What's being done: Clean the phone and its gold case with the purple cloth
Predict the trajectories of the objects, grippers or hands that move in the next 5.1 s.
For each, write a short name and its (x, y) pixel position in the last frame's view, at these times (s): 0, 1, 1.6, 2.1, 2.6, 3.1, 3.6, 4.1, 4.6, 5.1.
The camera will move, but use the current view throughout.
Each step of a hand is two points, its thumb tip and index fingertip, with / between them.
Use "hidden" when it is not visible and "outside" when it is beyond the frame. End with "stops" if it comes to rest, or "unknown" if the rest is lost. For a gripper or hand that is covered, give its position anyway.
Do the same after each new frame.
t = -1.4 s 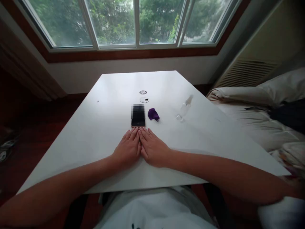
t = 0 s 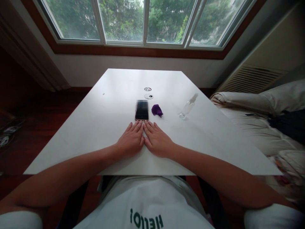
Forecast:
black smartphone: (142, 110) (142, 110) (142, 110) (142, 110) (143, 106) (147, 110) (143, 111) (147, 118) (147, 120) (148, 116)
gold phone case: (142, 112) (142, 112) (142, 112) (142, 112) (144, 107) (148, 112) (144, 113) (148, 120) (148, 122) (150, 118)
left hand: (143, 137)/(145, 125) (143, 137)/(144, 125) (143, 137)/(145, 125) (138, 114)/(135, 111) (146, 113)/(141, 106) (146, 120)/(144, 110) (143, 123)/(137, 103) (145, 131)/(147, 110) (146, 130)/(147, 113) (147, 128)/(148, 108)

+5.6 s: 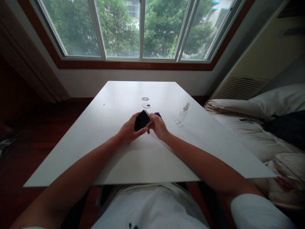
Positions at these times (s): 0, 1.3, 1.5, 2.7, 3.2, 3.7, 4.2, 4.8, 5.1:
black smartphone: (142, 121) (136, 127) (136, 128) (149, 129) (151, 130) (150, 133) stops
gold phone case: (145, 123) hidden hidden (137, 129) (136, 130) stops
purple cloth: (158, 115) (158, 115) (158, 115) (158, 115) (158, 115) (158, 115) (158, 118) (148, 126) (148, 128)
right hand: (149, 114)/(148, 121) (141, 115)/(138, 120) (136, 123)/(137, 125) (151, 124)/(154, 118) (153, 123)/(156, 119) (167, 113)/(168, 110) (162, 115)/(161, 114) (156, 115)/(152, 117) (153, 124)/(151, 115)

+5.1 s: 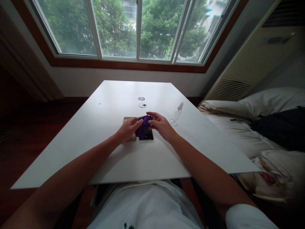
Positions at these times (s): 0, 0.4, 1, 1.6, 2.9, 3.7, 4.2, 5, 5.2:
purple cloth: (143, 126) (142, 126) (140, 129) (149, 130) (148, 115) (150, 135) (149, 132) (153, 131) (154, 128)
left hand: (143, 120)/(143, 123) (141, 118)/(140, 122) (139, 117)/(138, 120) (143, 122)/(143, 122) (138, 118)/(139, 115) (144, 134)/(142, 137) (142, 127)/(141, 127) (148, 132)/(148, 134) (150, 136)/(148, 132)
right hand: (148, 122)/(146, 114) (152, 120)/(147, 115) (148, 119)/(147, 117) (149, 118)/(148, 117) (156, 114)/(154, 110) (160, 141)/(160, 141) (156, 130)/(157, 129) (156, 125)/(152, 125) (156, 120)/(153, 119)

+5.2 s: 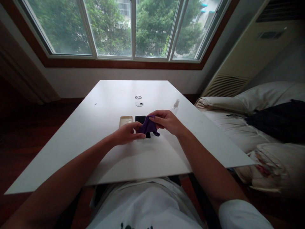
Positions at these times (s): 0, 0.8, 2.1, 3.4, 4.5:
purple cloth: (149, 127) (143, 114) (146, 148) (146, 123) (147, 138)
left hand: (145, 134)/(144, 131) (136, 125)/(135, 124) (137, 132)/(137, 133) (130, 117)/(125, 114) (139, 142)/(140, 140)
right hand: (151, 118)/(148, 117) (156, 112)/(154, 116) (148, 142)/(148, 140) (162, 117)/(160, 113) (159, 136)/(156, 133)

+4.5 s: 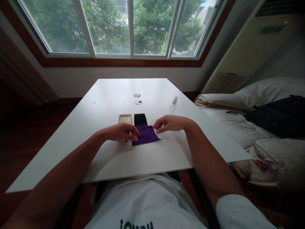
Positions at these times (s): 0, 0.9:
purple cloth: (145, 135) (156, 125)
left hand: (138, 139)/(139, 137) (136, 125)/(136, 123)
right hand: (158, 132)/(155, 130) (162, 116)/(162, 114)

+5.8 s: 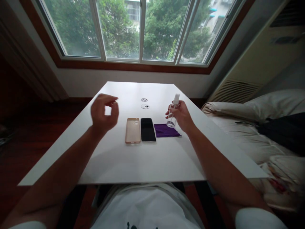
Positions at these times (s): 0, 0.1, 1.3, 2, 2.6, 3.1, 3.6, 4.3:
clear spray bottle: (173, 112) (171, 117) (165, 123) (176, 126) (175, 130) (170, 131) hidden hidden
left hand: (123, 107)/(124, 104) (128, 111)/(128, 109) (132, 119)/(131, 122) (125, 122)/(123, 120) (125, 122)/(123, 120) (125, 122)/(123, 120) (125, 121)/(124, 117) (127, 122)/(125, 118)
right hand: (170, 107)/(173, 103) (167, 111)/(169, 107) (161, 127)/(158, 123) (175, 110)/(171, 119) (178, 109)/(176, 124) (174, 110)/(170, 126) unknown

